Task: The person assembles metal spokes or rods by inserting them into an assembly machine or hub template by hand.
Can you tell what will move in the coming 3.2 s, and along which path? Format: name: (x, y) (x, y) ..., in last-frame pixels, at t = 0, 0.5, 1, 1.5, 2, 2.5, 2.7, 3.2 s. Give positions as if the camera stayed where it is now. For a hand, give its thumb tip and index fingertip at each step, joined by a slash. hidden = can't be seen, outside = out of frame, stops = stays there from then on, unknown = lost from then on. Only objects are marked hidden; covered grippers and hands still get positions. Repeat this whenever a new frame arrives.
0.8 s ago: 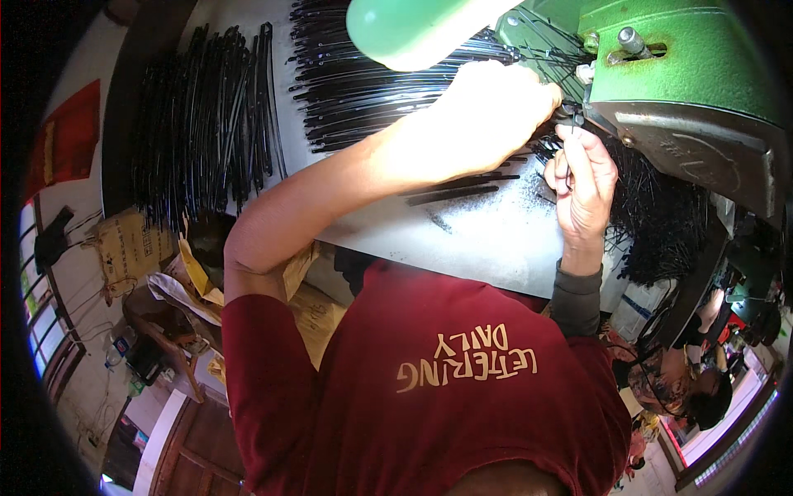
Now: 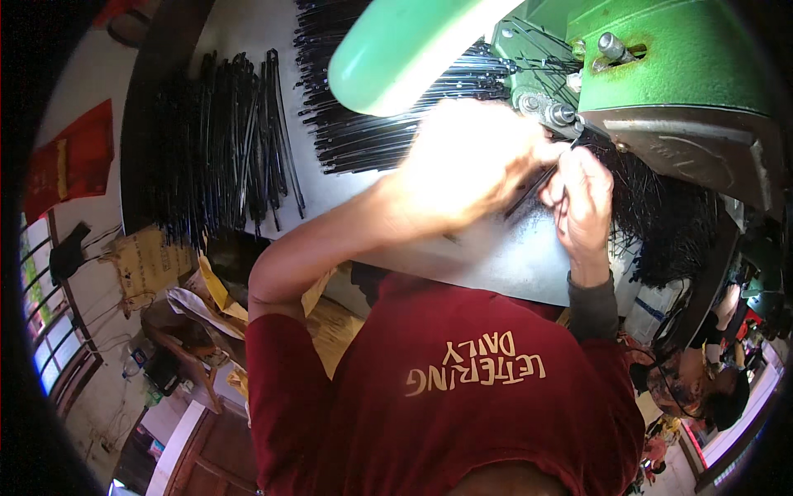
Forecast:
short black metal rod: (537, 187) (509, 248) (551, 188) (555, 170) (571, 169) (570, 162) (571, 162) (543, 158)
left hand: (536, 159)/(547, 115) (458, 94)/(459, 77) (495, 95)/(525, 77) (513, 121)/(534, 101) (533, 123)/(547, 114) (539, 123)/(546, 113) (537, 136)/(543, 113) (496, 158)/(494, 158)
right hand: (560, 158)/(545, 154) (520, 247)/(514, 240) (530, 188)/(531, 186) (536, 165)/(538, 153) (553, 160)/(550, 149) (553, 154)/(552, 145) (553, 155)/(549, 148) (566, 149)/(543, 141)

